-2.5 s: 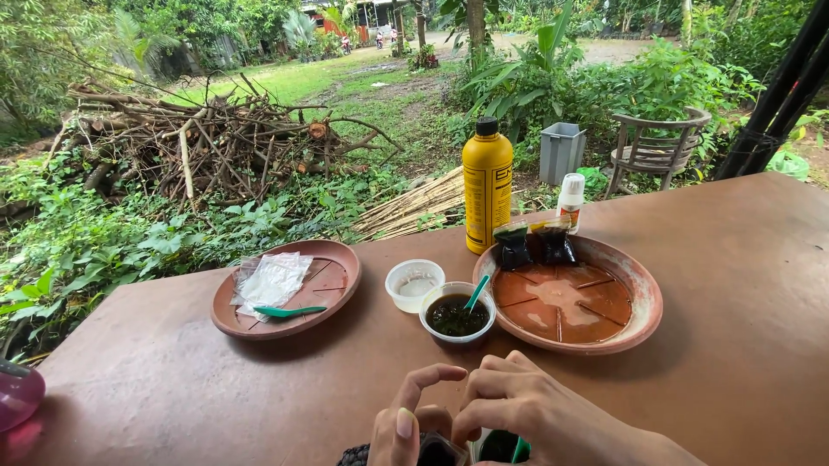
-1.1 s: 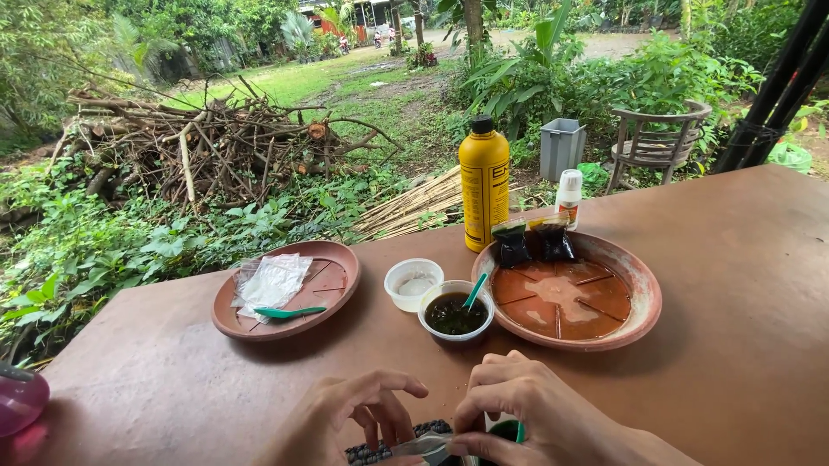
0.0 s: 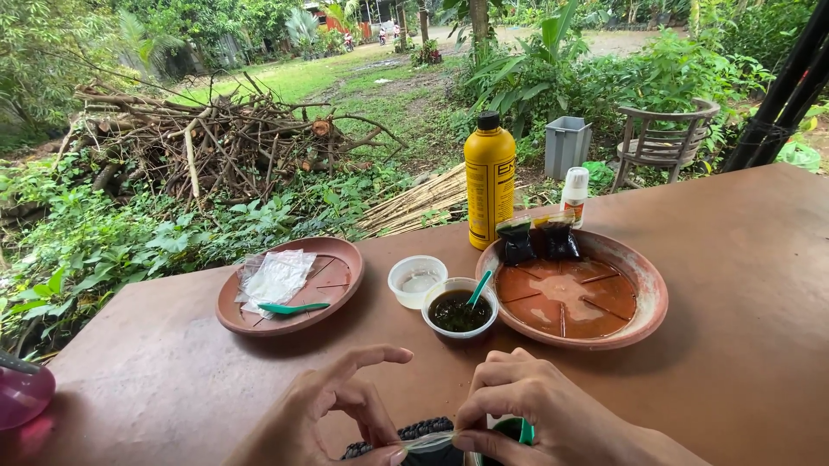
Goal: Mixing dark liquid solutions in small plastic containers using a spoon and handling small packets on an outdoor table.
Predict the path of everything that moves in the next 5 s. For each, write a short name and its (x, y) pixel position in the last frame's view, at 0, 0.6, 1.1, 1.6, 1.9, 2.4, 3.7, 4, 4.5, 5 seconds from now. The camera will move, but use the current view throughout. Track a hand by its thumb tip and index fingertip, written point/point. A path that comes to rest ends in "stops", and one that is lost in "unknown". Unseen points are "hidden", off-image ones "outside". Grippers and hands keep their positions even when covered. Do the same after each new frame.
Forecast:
left hand: (408, 458)/(414, 358) (403, 455)/(404, 340) (404, 457)/(404, 339) (403, 456)/(404, 338) (401, 456)/(402, 335) (401, 457)/(406, 341) (415, 455)/(410, 453) (410, 457)/(403, 456) (402, 459)/(398, 460) (404, 465)/(396, 462)
right hand: (453, 446)/(460, 441) (457, 433)/(457, 431) (455, 438)/(456, 435) (461, 431)/(461, 433) (460, 430)/(460, 431) (459, 435)/(459, 433) stops

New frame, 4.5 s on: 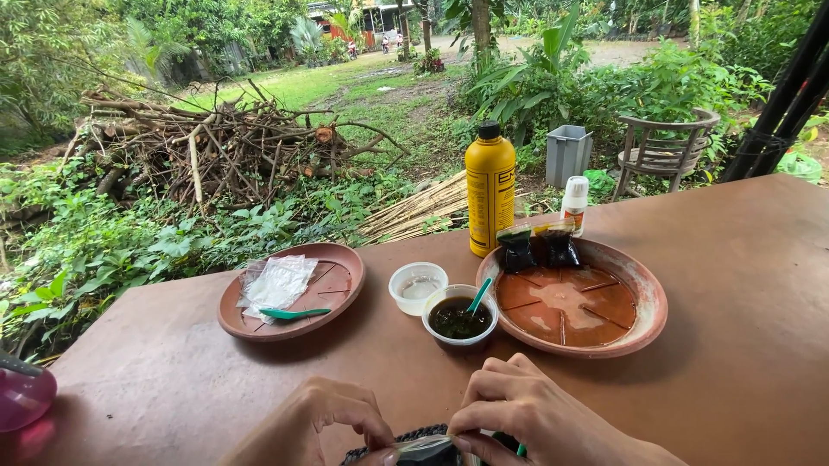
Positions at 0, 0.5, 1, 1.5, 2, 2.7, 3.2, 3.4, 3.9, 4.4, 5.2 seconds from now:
left hand: (400, 461)/(396, 462) outside/(394, 464) outside/(392, 464) (402, 465)/(392, 460) (416, 452)/(415, 449) (419, 451)/(412, 457) (419, 453)/(413, 457) (419, 452)/(410, 456) (419, 452)/(408, 459) (417, 452)/(405, 456) (415, 453)/(415, 447)

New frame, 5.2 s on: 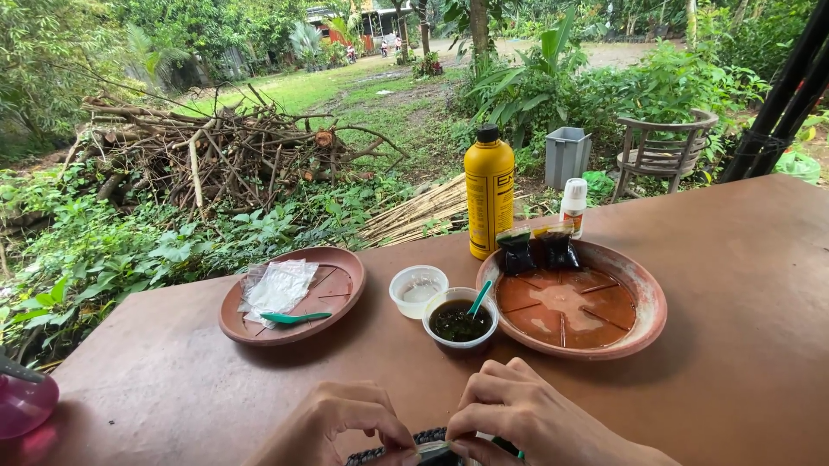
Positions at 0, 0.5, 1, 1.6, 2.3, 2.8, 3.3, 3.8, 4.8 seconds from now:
left hand: (416, 455)/(416, 448) (405, 456)/(420, 390) (409, 454)/(424, 389) (406, 461)/(420, 391) (403, 462)/(418, 387) (407, 463)/(418, 390) (408, 451)/(420, 382) (410, 457)/(421, 379) (419, 455)/(428, 374)

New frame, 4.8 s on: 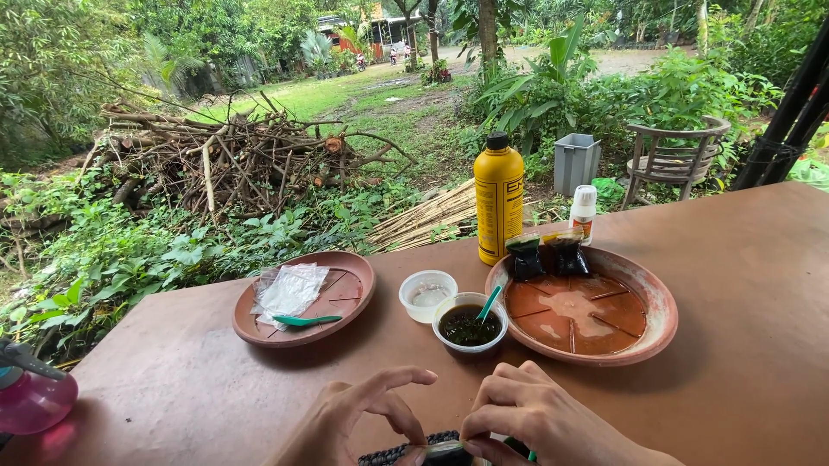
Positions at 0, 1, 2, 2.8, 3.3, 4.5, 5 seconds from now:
left hand: (430, 457)/(439, 378) (439, 458)/(443, 376) (437, 449)/(443, 374) (439, 454)/(433, 349) outside/(425, 345) outside/(438, 354) outside/(434, 357)
right hand: (463, 447)/(464, 441) (461, 442)/(460, 439) (464, 433)/(454, 395) (459, 447)/(441, 357) (458, 448)/(436, 365) outside/(431, 370) outside/(432, 369)

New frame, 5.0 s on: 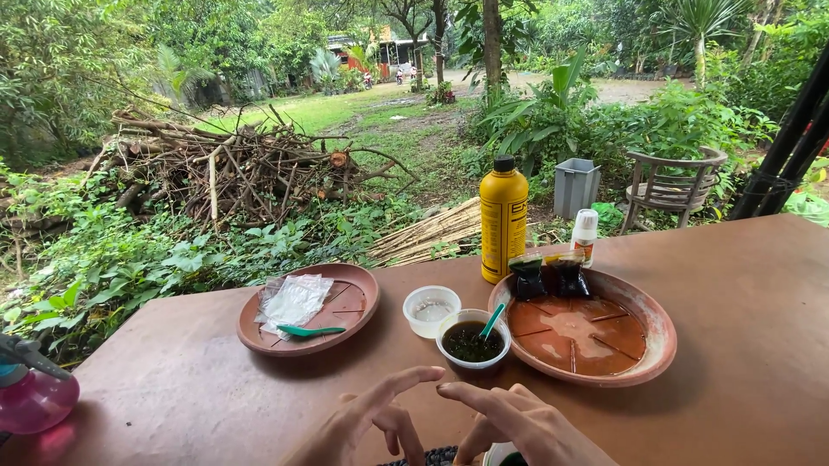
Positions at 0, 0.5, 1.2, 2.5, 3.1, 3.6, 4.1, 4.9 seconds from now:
small clear packet of dark liquid: hidden hidden hidden (445, 460) (445, 462) (443, 464) (435, 457) (423, 446)
left hand: outside/(442, 371) outside/(439, 366) outside/(439, 371) outside outside outside outside (409, 418)/(405, 422)
right hand: outside/(439, 383) outside/(444, 401) outside/(444, 399) (470, 455)/(445, 388) (467, 452)/(444, 391) (462, 462)/(441, 403) outside/(428, 412) (414, 424)/(400, 375)

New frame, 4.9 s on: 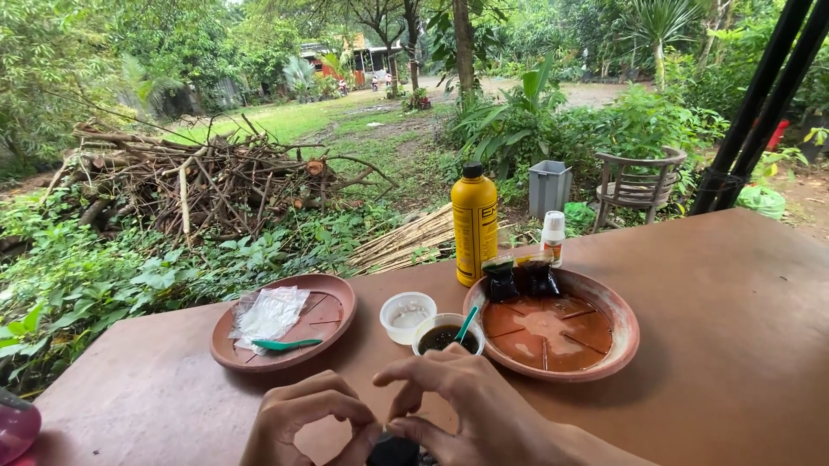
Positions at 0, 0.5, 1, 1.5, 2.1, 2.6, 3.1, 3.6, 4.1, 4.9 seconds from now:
small clear packet of dark liquid: (394, 449) (463, 305) (523, 284) (507, 283) (507, 283) (509, 284) (511, 284) (492, 286) stops
plastic cup of dark green liquid with spoon: (472, 449) (472, 449) (472, 449) (472, 449) (472, 449) (472, 449) (472, 449) (472, 449) (424, 423) (355, 386)
left hand: (383, 424)/(379, 428) (392, 399)/(388, 369) (422, 417)/(421, 394) (426, 424)/(426, 401) (429, 427)/(430, 403) (430, 427)/(429, 403) (430, 430)/(431, 404) (437, 441)/(437, 423) (375, 392)/(376, 374) outside/(328, 446)
right hand: (387, 429)/(372, 382) (469, 281)/(462, 243) (522, 268)/(515, 240) (504, 266)/(500, 237) (508, 265)/(501, 237) (514, 270)/(509, 232) (515, 261)/(507, 233) (475, 347)/(455, 311) (500, 465)/(462, 451) (414, 433)/(370, 330)

